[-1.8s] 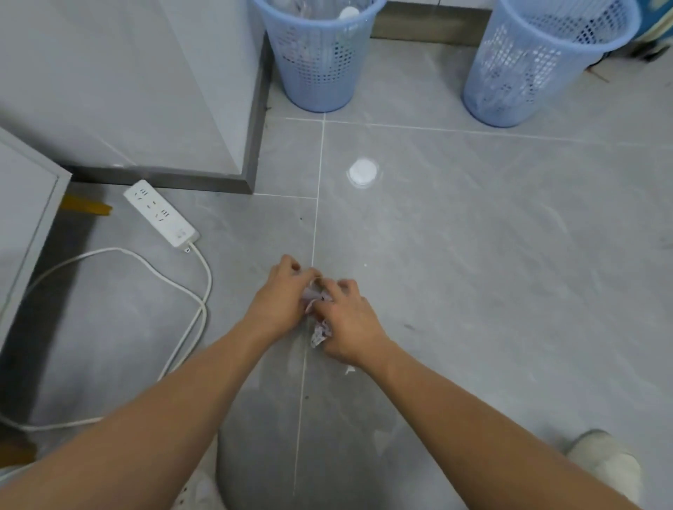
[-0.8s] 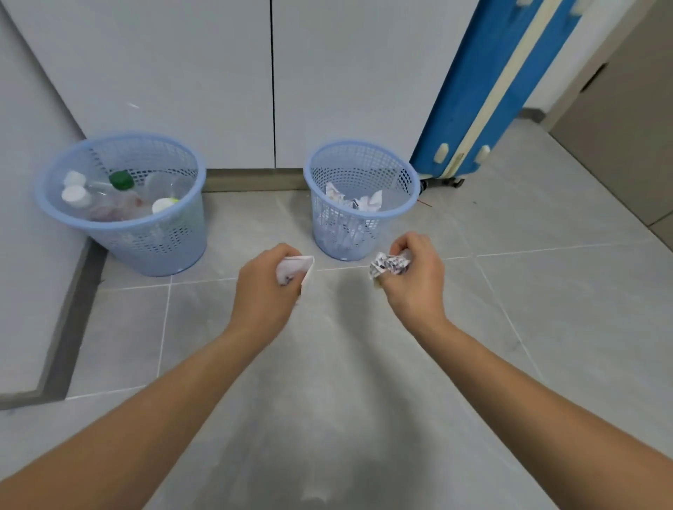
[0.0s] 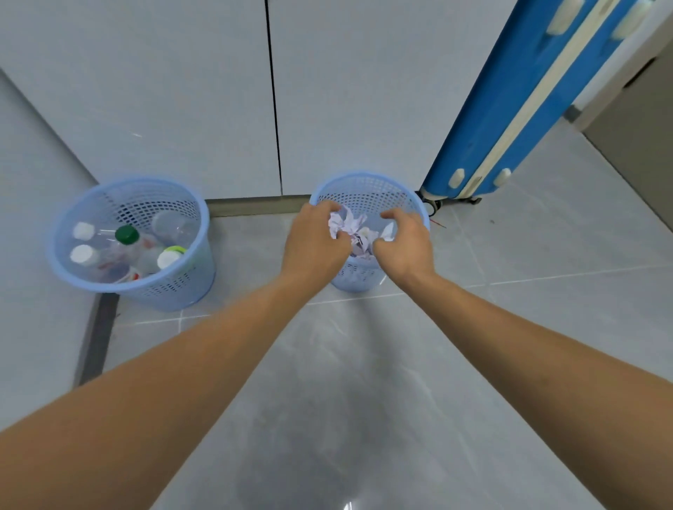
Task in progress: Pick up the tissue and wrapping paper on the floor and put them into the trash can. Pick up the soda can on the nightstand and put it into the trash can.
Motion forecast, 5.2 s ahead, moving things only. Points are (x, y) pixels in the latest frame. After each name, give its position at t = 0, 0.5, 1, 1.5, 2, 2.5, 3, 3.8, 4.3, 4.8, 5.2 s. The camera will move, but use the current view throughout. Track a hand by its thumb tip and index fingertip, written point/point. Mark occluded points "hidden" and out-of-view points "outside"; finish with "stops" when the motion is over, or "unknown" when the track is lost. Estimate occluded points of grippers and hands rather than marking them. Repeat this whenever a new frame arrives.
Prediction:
red soda can: hidden hidden hidden hidden hidden hidden hidden hidden outside (104, 229) (106, 226)
red soda can: hidden hidden hidden hidden hidden hidden hidden outside (143, 185) (141, 212) (146, 219)
right hand: (378, 243)/(382, 217) outside unknown

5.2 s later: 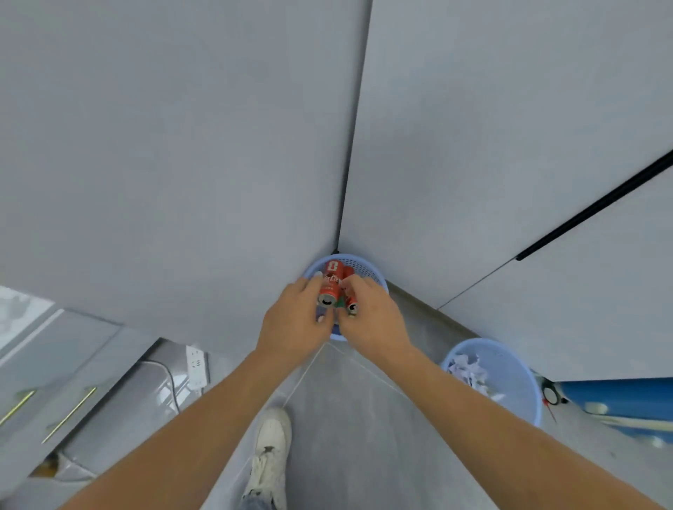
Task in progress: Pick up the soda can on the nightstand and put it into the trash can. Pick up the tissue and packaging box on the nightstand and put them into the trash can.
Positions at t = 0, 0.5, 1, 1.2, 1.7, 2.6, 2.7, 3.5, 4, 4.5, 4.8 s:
crumpled white tissue: outside outside outside outside outside outside outside (488, 460) (484, 396) hidden hidden
stained white tissue: outside outside outside outside outside outside outside (527, 458) (499, 402) hidden hidden
left hand: (332, 307)/(327, 283) outside outside outside outside outside outside (463, 453)/(485, 457) (474, 404)/(495, 390) (497, 450)/(497, 430) outside
right hand: (342, 311)/(341, 295) outside outside outside outside outside outside (525, 466)/(533, 460) (493, 411)/(502, 393) (517, 448)/(505, 422) outside

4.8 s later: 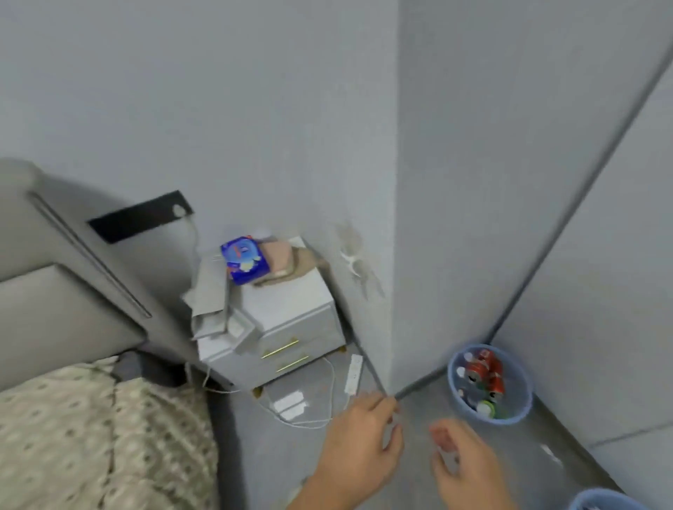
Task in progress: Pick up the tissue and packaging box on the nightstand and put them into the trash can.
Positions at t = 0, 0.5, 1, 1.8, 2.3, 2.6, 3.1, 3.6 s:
long plain white box: (210, 292) (210, 292) (209, 275) (199, 324) outside outside outside outside
power strip packaging box: (238, 327) (238, 327) (193, 300) (259, 357) outside outside outside outside
left hand: (398, 425)/(398, 414) (176, 325)/(173, 317) (230, 293)/(205, 274) (212, 351)/(185, 333) outside outside outside outside
right hand: (430, 470)/(417, 428) (219, 347)/(217, 332) (211, 346)/(227, 312) (264, 400)/(272, 346) outside outside outside outside

